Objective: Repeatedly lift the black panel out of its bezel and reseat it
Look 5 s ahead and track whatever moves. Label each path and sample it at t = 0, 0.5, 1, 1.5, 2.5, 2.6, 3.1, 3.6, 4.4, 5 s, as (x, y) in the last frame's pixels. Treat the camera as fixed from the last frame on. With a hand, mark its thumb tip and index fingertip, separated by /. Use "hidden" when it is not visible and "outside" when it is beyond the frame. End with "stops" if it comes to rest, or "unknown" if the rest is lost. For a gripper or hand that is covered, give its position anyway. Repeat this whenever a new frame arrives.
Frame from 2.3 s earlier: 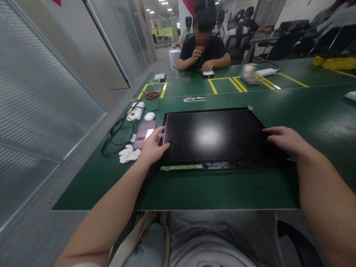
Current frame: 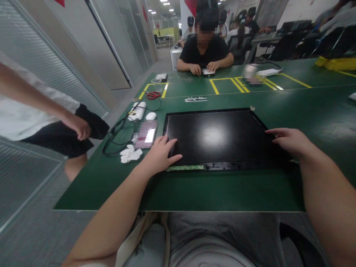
left hand: (180, 155)/(176, 141) (180, 155)/(176, 142) (160, 142)/(168, 135) (163, 145)/(168, 141) (162, 145)/(168, 139) (161, 146)/(169, 139) (163, 135)/(161, 126) (169, 135)/(161, 127) (168, 135)/(169, 132) (173, 136)/(169, 129)

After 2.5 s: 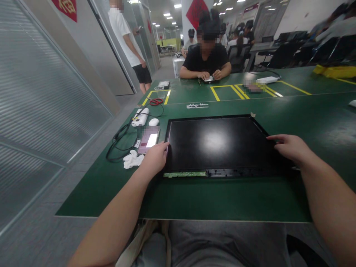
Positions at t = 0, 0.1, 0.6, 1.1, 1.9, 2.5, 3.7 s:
flat black display panel: (217, 142) (218, 142) (216, 138) (216, 139) (215, 138) (215, 138) (226, 122)
left hand: (164, 151)/(170, 144) (163, 151)/(172, 144) (166, 141)/(163, 133) (171, 142)/(163, 133) (171, 141)/(171, 138) (176, 143)/(172, 135) (169, 138)/(163, 126)
right hand: (275, 147)/(265, 140) (275, 147)/(265, 140) (274, 147)/(264, 141) (274, 148)/(264, 141) (275, 147)/(266, 140) (272, 146)/(265, 140) (296, 126)/(290, 121)

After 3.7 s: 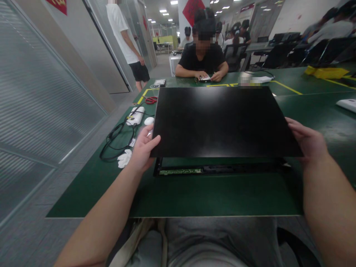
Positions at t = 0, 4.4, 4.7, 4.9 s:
flat black display panel: (220, 121) (295, 112) (253, 111) (232, 119)
left hand: (164, 137)/(158, 125) (182, 153)/(184, 144) (153, 128)/(161, 125) (153, 129)/(163, 124)
right hand: (287, 125)/(281, 120) (309, 128)/(319, 124) (308, 128)/(305, 118) (304, 129)/(293, 120)

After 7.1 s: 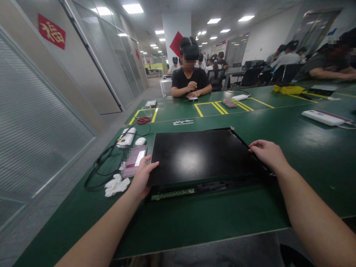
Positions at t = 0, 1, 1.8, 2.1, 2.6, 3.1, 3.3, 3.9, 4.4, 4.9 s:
left hand: (160, 163)/(155, 155) (161, 164)/(156, 153) (160, 161)/(160, 151) stops

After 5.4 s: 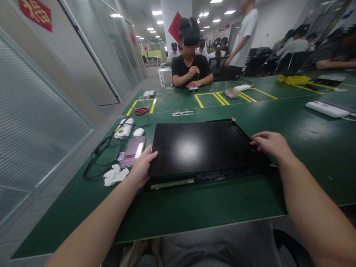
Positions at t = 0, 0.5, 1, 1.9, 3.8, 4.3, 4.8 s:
left hand: (160, 154)/(160, 143) (161, 154)/(162, 144) (160, 156)/(158, 151) (161, 159)/(158, 154) (163, 181)/(167, 158) stops

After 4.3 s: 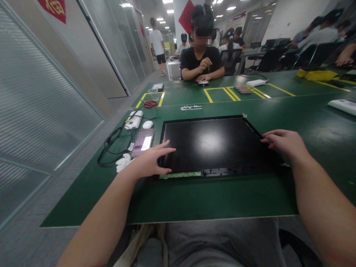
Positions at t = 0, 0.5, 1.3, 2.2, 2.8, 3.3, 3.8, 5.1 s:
left hand: (169, 171)/(174, 150) (169, 171)/(174, 151) (175, 166)/(173, 150) (175, 171)/(179, 155) (176, 169)/(183, 158) (176, 161)/(181, 156) (159, 151)/(163, 142) (159, 153)/(164, 144)

